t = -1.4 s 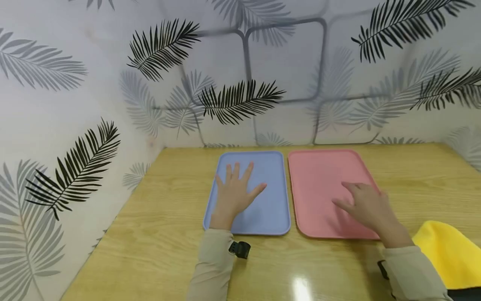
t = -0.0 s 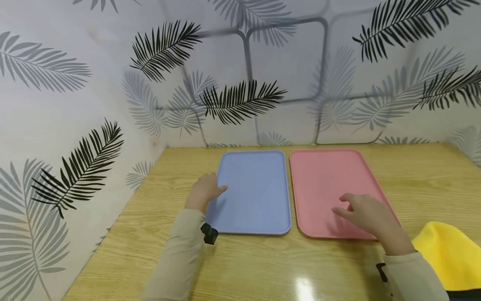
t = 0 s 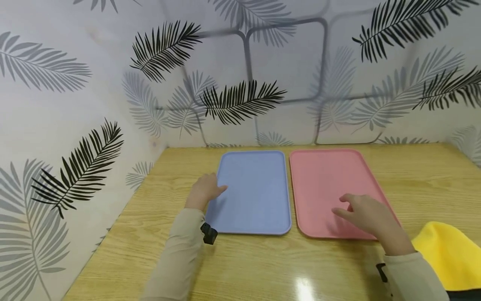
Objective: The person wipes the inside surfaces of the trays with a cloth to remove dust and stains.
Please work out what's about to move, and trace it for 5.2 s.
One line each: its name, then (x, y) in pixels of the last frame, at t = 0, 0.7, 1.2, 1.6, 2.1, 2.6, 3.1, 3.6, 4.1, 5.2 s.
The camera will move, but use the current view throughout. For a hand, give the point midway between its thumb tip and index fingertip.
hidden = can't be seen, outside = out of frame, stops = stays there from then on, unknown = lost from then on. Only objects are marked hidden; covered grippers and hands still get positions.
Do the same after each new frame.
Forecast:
blue plastic tray: (250, 191) (250, 191) (250, 191) (250, 190) (251, 191) (252, 190) (252, 187) (248, 183) (249, 182) (283, 198)
left hand: (224, 180) (219, 188) (216, 190) (214, 188) (218, 186) (221, 184) (222, 175) (219, 172) (219, 172) (242, 185)
right hand: (329, 202) (327, 207) (328, 209) (328, 210) (327, 210) (328, 210) (328, 210) (328, 211) (331, 212) (339, 212)

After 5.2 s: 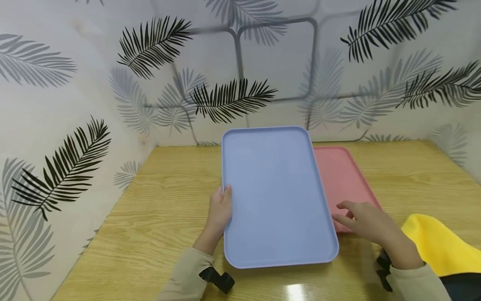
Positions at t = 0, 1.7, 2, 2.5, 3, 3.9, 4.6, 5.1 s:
blue plastic tray: (274, 195) (290, 200) (289, 200) (287, 200) (283, 199) (303, 211) (311, 215) (312, 216)
yellow and black cloth: (438, 251) (421, 253) (400, 211) (373, 188) (360, 161) (302, 186) (295, 187) (296, 190)
left hand: (234, 183) (248, 184) (248, 186) (247, 187) (243, 189) (258, 196) (267, 199) (268, 200)
right hand: (327, 208) (399, 205) (391, 181) (345, 147) (350, 121) (279, 140) (268, 142) (268, 147)

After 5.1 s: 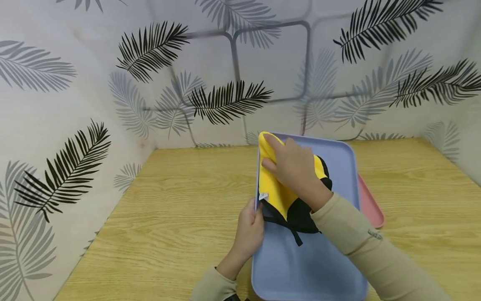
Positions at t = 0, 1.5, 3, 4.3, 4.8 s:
blue plastic tray: (308, 213) (293, 205) (298, 205) (291, 203) (282, 200)
yellow and black cloth: (291, 186) (319, 182) (302, 183) (309, 183) (332, 185)
left hand: (265, 198) (253, 195) (258, 194) (251, 191) (243, 188)
right hand: (265, 147) (298, 140) (280, 142) (285, 143) (308, 146)

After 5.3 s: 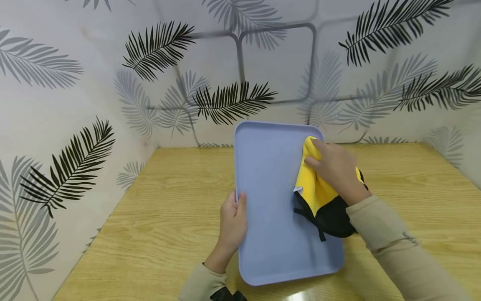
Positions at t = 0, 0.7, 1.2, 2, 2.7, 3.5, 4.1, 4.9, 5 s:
blue plastic tray: (286, 201) (304, 207) (308, 207) (296, 204) (288, 200) (294, 202) (302, 208) (296, 204) (292, 202)
yellow and black cloth: (325, 190) (294, 192) (290, 193) (317, 191) (338, 194) (306, 199) (288, 204) (304, 199) (313, 198)
left hand: (248, 189) (264, 197) (267, 196) (258, 193) (251, 190) (257, 190) (263, 195) (255, 194) (253, 193)
right hand: (306, 149) (273, 149) (266, 151) (291, 151) (313, 155) (284, 156) (261, 162) (278, 158) (286, 157)

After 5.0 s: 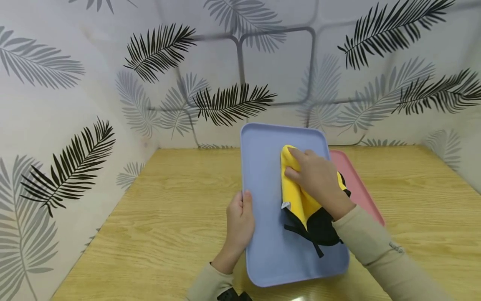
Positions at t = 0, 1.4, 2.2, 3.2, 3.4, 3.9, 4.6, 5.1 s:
blue plastic tray: (291, 202) (287, 197) (295, 198) (295, 199) (288, 196) (282, 193) (278, 192) (284, 194)
yellow and black cloth: (312, 199) (316, 202) (290, 204) (288, 207) (295, 204) (317, 203) (326, 204) (309, 204)
left hand: (253, 193) (251, 187) (257, 187) (256, 187) (251, 186) (245, 184) (243, 181) (247, 183)
right hand: (285, 158) (298, 159) (267, 162) (262, 166) (269, 164) (291, 164) (305, 164) (289, 162)

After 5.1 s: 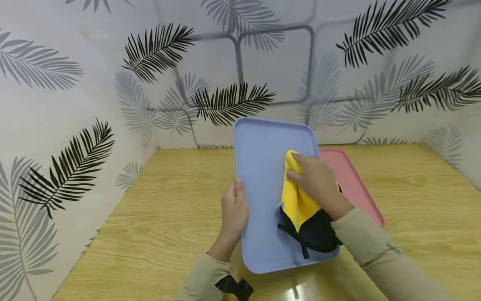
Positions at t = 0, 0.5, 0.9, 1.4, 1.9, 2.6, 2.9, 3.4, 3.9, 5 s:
yellow and black cloth: (308, 204) (282, 209) (276, 213) (285, 210) (311, 206) (330, 206) (331, 206) (315, 207) (287, 214) (279, 228)
right hand: (289, 161) (263, 164) (252, 168) (260, 169) (285, 166) (306, 169) (306, 166) (292, 165) (263, 170) (254, 189)

